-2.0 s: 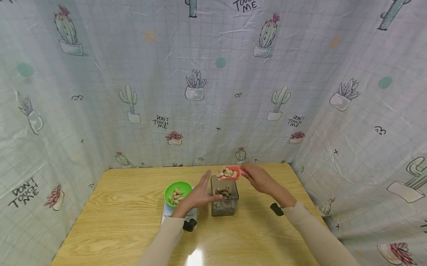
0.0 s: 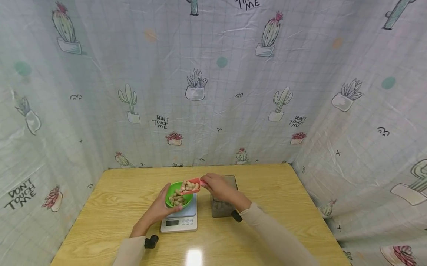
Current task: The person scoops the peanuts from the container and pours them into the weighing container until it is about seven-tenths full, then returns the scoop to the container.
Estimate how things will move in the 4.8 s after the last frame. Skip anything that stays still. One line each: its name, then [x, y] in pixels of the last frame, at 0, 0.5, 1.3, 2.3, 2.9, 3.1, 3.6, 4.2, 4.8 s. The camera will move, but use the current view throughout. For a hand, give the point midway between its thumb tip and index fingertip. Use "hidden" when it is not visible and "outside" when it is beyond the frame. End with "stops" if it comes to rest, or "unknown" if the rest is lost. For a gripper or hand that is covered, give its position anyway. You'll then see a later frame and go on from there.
pink plastic scoop: [191, 186] [189, 187] [189, 185] [188, 175] [208, 168] [216, 168] [229, 172] [229, 182] [227, 186]
right hand: [199, 185] [196, 185] [192, 179] [196, 173] [217, 169] [225, 169] [238, 172] [238, 179] [231, 182]

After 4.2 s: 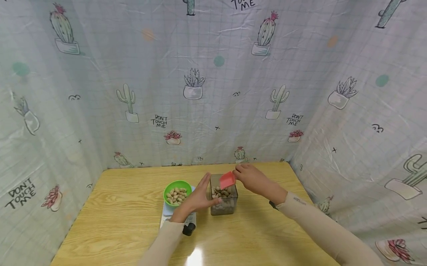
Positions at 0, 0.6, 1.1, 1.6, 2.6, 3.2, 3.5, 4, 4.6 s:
pink plastic scoop: [228, 180] [225, 184] [221, 187] [221, 189] [220, 191] [222, 187] [223, 185] [226, 182] [230, 174]
right hand: [235, 177] [229, 180] [225, 184] [226, 186] [225, 190] [229, 187] [230, 186] [235, 183] [238, 174]

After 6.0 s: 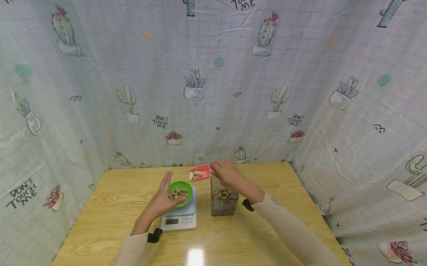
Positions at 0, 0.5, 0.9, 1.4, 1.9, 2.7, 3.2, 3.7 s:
pink plastic scoop: [201, 173] [193, 180] [189, 185] [188, 184] [189, 177] [211, 170] [226, 177] [224, 189]
left hand: [176, 185] [173, 192] [173, 195] unknown
right hand: [208, 172] [201, 179] [196, 182] [192, 177] [195, 174] [219, 170] [234, 177] [230, 187]

